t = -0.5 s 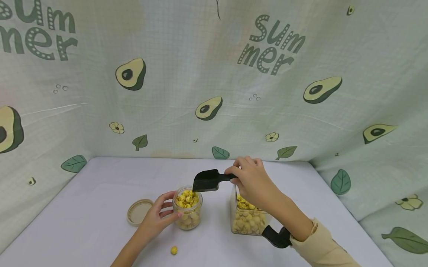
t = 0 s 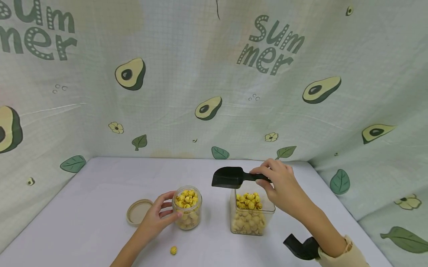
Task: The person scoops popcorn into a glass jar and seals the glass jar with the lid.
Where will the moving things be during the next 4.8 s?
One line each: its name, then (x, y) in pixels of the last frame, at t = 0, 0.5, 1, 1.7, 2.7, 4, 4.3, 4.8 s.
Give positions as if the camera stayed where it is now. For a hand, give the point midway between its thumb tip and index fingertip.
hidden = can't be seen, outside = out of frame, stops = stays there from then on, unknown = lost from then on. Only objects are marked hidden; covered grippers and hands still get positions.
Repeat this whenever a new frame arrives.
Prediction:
black plastic scoop: (235, 177) (253, 181) (263, 186) (262, 192) (253, 199) stops
right hand: (255, 182) (273, 186) (283, 189) (281, 190) (265, 196) (225, 197) (205, 206) (196, 203)

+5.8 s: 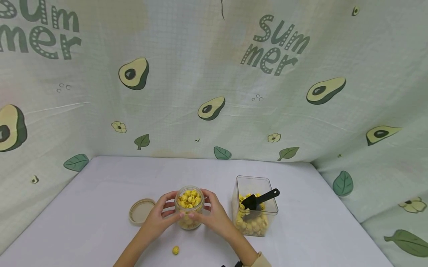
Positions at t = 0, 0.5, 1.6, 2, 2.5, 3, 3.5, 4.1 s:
beige round jar lid: (142, 211) (142, 211) (142, 211) (146, 210) (146, 210) (151, 202) (166, 181) (190, 178)
left hand: (181, 205) (181, 205) (153, 212) (153, 214) (151, 216) (155, 204) (169, 181) (188, 177)

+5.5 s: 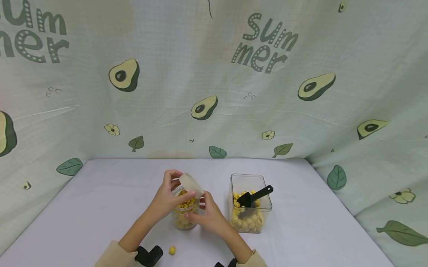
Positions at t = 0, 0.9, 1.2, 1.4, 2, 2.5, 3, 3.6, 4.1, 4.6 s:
beige round jar lid: (191, 185) (184, 194) stops
left hand: (187, 186) (181, 197) stops

